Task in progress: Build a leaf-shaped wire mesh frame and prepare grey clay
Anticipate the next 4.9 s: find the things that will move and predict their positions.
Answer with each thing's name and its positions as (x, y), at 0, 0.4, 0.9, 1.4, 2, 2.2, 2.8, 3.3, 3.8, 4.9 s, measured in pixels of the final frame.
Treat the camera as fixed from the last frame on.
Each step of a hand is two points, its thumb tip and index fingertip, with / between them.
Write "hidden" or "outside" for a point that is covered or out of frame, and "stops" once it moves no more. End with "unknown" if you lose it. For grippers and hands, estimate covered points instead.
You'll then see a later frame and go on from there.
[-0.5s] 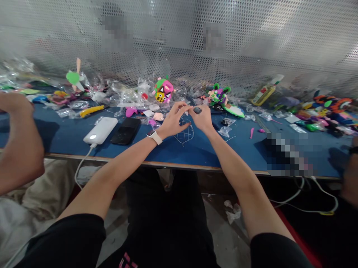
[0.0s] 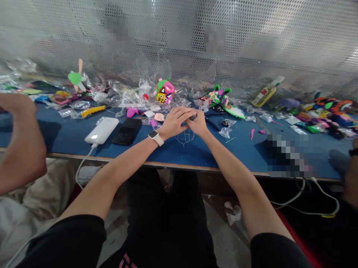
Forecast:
grey clay lump: (193, 117) (190, 112) (185, 110) (183, 110) (182, 113) (184, 114) (187, 112) (183, 112) (183, 110) (187, 115)
left hand: (189, 122)/(195, 113) (189, 121)/(193, 105) (184, 114)/(185, 109) (184, 111)/(181, 115) (176, 107)/(177, 118) (180, 110)/(177, 119) (188, 115)/(186, 107) (181, 107)/(179, 112) (188, 114)/(183, 110) (182, 111)/(180, 120)
right hand: (182, 116)/(187, 119) (183, 112)/(187, 98) (181, 117)/(183, 101) (186, 116)/(183, 105) (181, 121)/(181, 106) (183, 114)/(183, 109) (191, 106)/(187, 110) (185, 113)/(185, 111) (190, 105)/(188, 110) (191, 108)/(188, 117)

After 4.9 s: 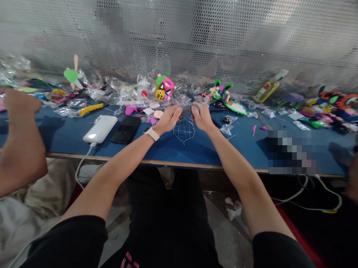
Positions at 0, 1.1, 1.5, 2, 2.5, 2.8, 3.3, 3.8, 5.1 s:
grey clay lump: (187, 112) (204, 102) (203, 102) (199, 106) (197, 113) (195, 116) (198, 117) stops
leaf-shaped wire mesh frame: (184, 130) (184, 130) (188, 133) (188, 138) stops
left hand: (181, 107)/(180, 118) (182, 116)/(185, 116) (185, 117)/(189, 119) (185, 121)/(187, 124) (154, 119)/(162, 116) (126, 130)/(140, 116) (125, 138)/(139, 118) stops
right hand: (191, 105)/(188, 113) (200, 97)/(196, 100) (193, 100)/(198, 98) (191, 102)/(192, 107) (186, 109)/(195, 118) (186, 112)/(197, 121) (189, 115)/(191, 120) stops

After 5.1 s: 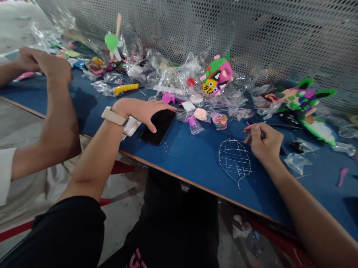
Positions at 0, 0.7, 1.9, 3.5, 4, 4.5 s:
left hand: (157, 133)/(175, 110) (174, 126)/(167, 105) (180, 123)/(168, 112) (159, 136)/(156, 114) stops
right hand: (252, 125)/(244, 131) (250, 126)/(243, 132) (248, 127)/(241, 133) (246, 127)/(247, 138) (257, 123)/(251, 142) (257, 124)/(254, 144)

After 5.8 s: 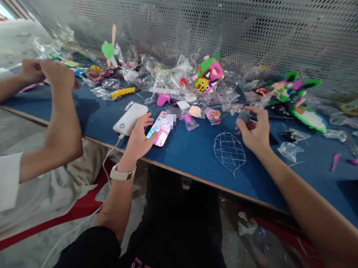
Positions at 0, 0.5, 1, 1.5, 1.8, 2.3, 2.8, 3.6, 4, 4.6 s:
left hand: (157, 132)/(152, 114) (157, 132)/(153, 114) (156, 132)/(152, 114) (157, 133)/(153, 114) (157, 132)/(153, 114) (158, 133)/(153, 113) (157, 133)/(151, 111) (167, 144)/(156, 116) stops
right hand: (237, 121)/(243, 108) (232, 123)/(246, 108) (238, 122)/(244, 122) (241, 119)/(245, 129) (241, 119)/(246, 129) (242, 118)/(244, 126) (241, 118)/(242, 124) (241, 118)/(242, 123) (244, 115)/(243, 115) (242, 117)/(244, 108)

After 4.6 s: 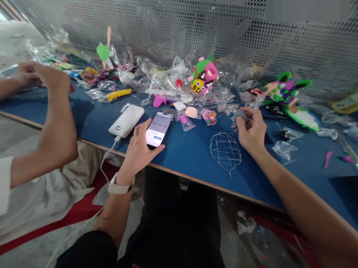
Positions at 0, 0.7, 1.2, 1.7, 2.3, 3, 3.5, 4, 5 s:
left hand: (164, 144)/(152, 119) (164, 145)/(152, 119) (163, 143)/(153, 119) (163, 140)/(151, 118) (158, 144)/(150, 129) (157, 144)/(154, 135) (157, 144)/(156, 133) (156, 144)/(155, 131) (154, 115)/(157, 108)
right hand: (237, 117)/(239, 109) (237, 117)/(237, 116) stops

